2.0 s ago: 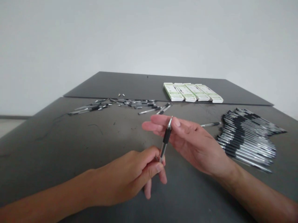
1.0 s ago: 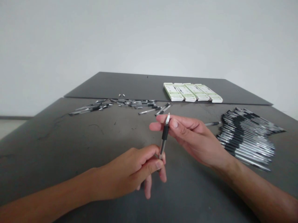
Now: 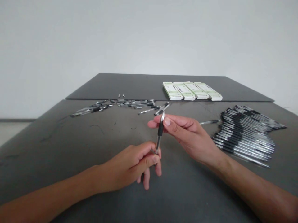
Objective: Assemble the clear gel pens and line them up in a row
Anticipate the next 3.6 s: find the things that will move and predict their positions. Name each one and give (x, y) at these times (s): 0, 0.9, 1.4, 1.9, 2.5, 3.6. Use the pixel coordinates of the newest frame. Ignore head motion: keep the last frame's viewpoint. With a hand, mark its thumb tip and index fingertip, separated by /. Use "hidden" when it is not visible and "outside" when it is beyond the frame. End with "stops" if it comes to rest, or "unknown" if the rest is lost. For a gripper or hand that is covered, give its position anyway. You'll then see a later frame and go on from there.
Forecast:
clear gel pen with black grip: (159, 141) (158, 142) (159, 142) (150, 146) (146, 134) (141, 128)
left hand: (160, 155)/(158, 163) (158, 153)/(157, 162) (159, 153)/(157, 163) (155, 141)/(157, 148) (148, 142)/(151, 144) (139, 126)/(138, 148)
right hand: (164, 121)/(153, 119) (163, 123)/(151, 122) (162, 123)/(154, 120) (155, 130)/(150, 123) (170, 113)/(178, 121) (128, 106)/(129, 106)

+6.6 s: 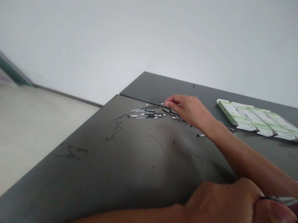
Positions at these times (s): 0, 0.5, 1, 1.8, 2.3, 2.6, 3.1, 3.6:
clear gel pen with black grip: (279, 200) (252, 183) (257, 201) (265, 216) outside (271, 221) (270, 217) (271, 214)
clear pen cap with black clip: hidden (281, 166) outside outside outside outside outside outside
left hand: (288, 212)/(256, 215) (252, 185)/(242, 212) (269, 206)/(260, 222) outside outside (263, 217)/(265, 218) (260, 220)/(258, 214) (258, 219)/(269, 221)
right hand: (167, 103)/(166, 106) (277, 176)/(259, 157) outside outside outside outside outside outside

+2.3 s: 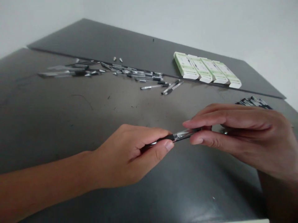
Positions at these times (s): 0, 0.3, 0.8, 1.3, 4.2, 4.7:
clear gel pen with black grip: (165, 139) (166, 137) (170, 135) (170, 132) hidden hidden
clear pen cap with black clip: (187, 133) (184, 133) (186, 130) (193, 125) hidden hidden
left hand: (169, 144)/(163, 155) (161, 136)/(166, 137) (164, 140)/(167, 137) (160, 139)/(165, 138) (157, 109)/(150, 125) (81, 74)/(80, 65)
right hand: (189, 142)/(185, 126) (188, 139)/(188, 126) (189, 134)/(187, 122) (177, 154)/(173, 117) unknown

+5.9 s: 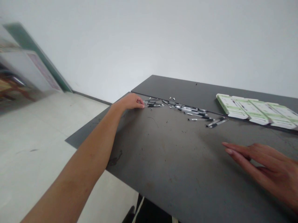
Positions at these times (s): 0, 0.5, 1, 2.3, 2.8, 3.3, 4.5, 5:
clear pen barrel with black grip: (148, 106) (147, 101) (141, 81) (185, 83) (214, 137) (215, 157) (216, 158) (214, 156)
thin black ink refill: hidden hidden hidden (210, 112) outside outside outside outside
left hand: (143, 107)/(143, 104) (144, 104)/(143, 101) (142, 85)/(141, 83) (180, 91)/(180, 92) (206, 139)/(211, 143) (205, 154)/(214, 158) (206, 155)/(212, 160) (207, 154)/(211, 159)

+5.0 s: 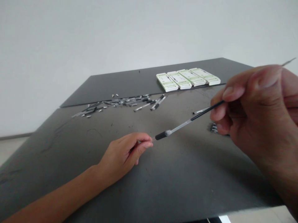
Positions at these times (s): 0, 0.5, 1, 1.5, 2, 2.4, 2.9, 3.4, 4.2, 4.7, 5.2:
clear pen barrel with black grip: (153, 139) (154, 138) (155, 138) (157, 137) (145, 129) (137, 126) (135, 127) (142, 135) (160, 154) stops
thin black ink refill: (222, 103) (221, 102) (221, 103) (167, 130) (146, 128) (137, 126) (135, 126) (143, 134) (161, 153) (161, 153) hidden
silver cone pen tip: hidden hidden hidden hidden hidden hidden hidden hidden (168, 118) (168, 123) (167, 129)
left hand: (145, 142)/(150, 143) (145, 142)/(150, 143) (147, 142)/(151, 144) (151, 143)/(153, 143) (142, 146)/(147, 133) (134, 140)/(141, 122) (134, 141)/(138, 126) (142, 144)/(142, 146) (157, 161)/(156, 167) (157, 163)/(157, 168) (157, 164)/(158, 168)
right hand: (250, 69)/(224, 99) (243, 73)/(226, 99) (242, 72)/(220, 99) (172, 131)/(166, 110) (129, 125)/(128, 121) (100, 111)/(102, 108) (101, 112)/(105, 111) (153, 114)/(162, 128) (168, 114)/(163, 118) (168, 118)/(162, 123) (167, 124)/(160, 125)

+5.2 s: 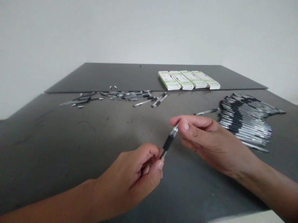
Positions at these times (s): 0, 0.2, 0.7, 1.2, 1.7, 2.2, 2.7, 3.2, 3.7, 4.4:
clear pen barrel with black grip: (163, 154) (164, 155) (163, 156) (162, 155) (162, 155) (162, 157) (162, 155) (166, 156) (165, 156) (160, 148)
silver cone pen tip: (176, 128) (176, 130) (169, 133) (163, 129) (163, 131) (162, 132) (163, 129) (169, 130) (172, 129) (176, 127)
left hand: (160, 166)/(159, 170) (161, 165)/(162, 169) (164, 170)/(165, 175) (165, 168)/(166, 177) (166, 165)/(166, 177) (168, 165)/(166, 181) (168, 163)/(166, 180) (170, 166)/(166, 178) (169, 168)/(165, 180) (161, 153)/(158, 166)
right hand: (179, 123)/(168, 123) (177, 126)/(167, 125) (184, 137)/(164, 131) (170, 127)/(143, 128) (167, 128)/(142, 137) (169, 131)/(146, 136) (166, 134)/(147, 134) (168, 134)/(156, 136) unknown

